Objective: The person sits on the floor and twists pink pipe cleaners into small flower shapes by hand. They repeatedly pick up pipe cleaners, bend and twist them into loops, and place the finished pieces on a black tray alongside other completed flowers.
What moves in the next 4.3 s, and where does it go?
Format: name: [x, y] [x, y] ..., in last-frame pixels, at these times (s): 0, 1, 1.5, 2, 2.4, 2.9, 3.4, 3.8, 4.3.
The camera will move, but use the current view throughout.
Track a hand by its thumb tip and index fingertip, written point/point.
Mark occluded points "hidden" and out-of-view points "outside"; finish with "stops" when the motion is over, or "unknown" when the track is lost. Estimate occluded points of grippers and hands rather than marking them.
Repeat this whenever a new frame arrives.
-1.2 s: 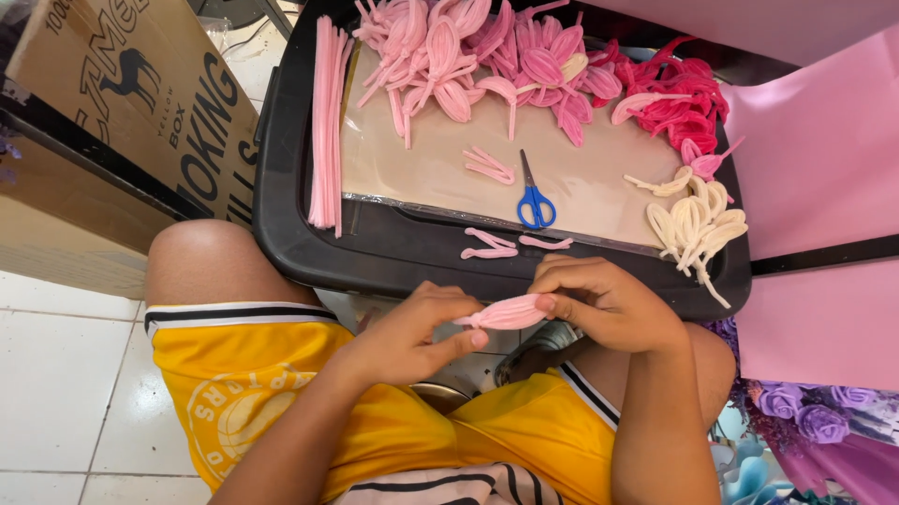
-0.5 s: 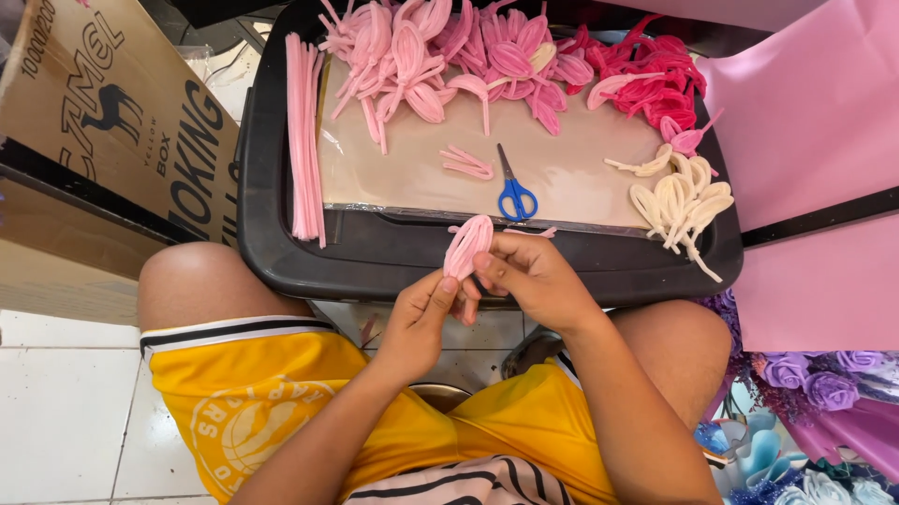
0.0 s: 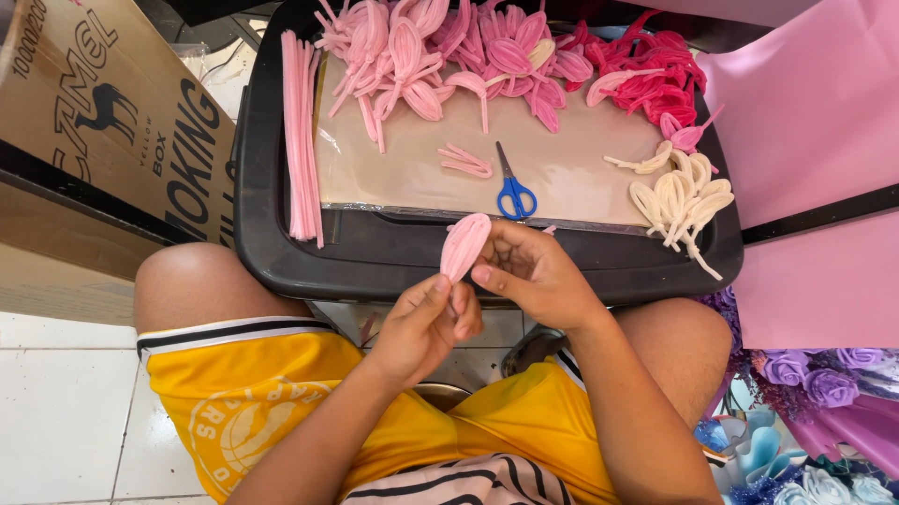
light pink pipe cleaner petal: [465, 245] [478, 271] [400, 12] [390, 12] stops
single long pink pipe cleaner: hidden hidden hidden hidden hidden hidden [405, 185] [396, 183] [379, 268]
bundle of straight pink pipe cleaners: [301, 137] [301, 137] [301, 137] [301, 137] [301, 118] [313, 139] [275, 139] stops
left hand: [443, 276]/[462, 310] [472, 292]/[483, 327] [398, 39]/[366, 56] [329, 202]/[302, 200] [309, 208]/[287, 207] [322, 192]/[330, 204] [422, 240]/[420, 256] [424, 234]/[423, 208] [355, 164]/[367, 159]
right hand: [466, 272]/[456, 244] [483, 255]/[470, 255] [502, 247]/[507, 199] [480, 261]/[476, 239] [469, 268]/[463, 253] [471, 269]/[463, 255] [430, 272]/[439, 299] [434, 286]/[442, 301] [448, 390]/[454, 395]

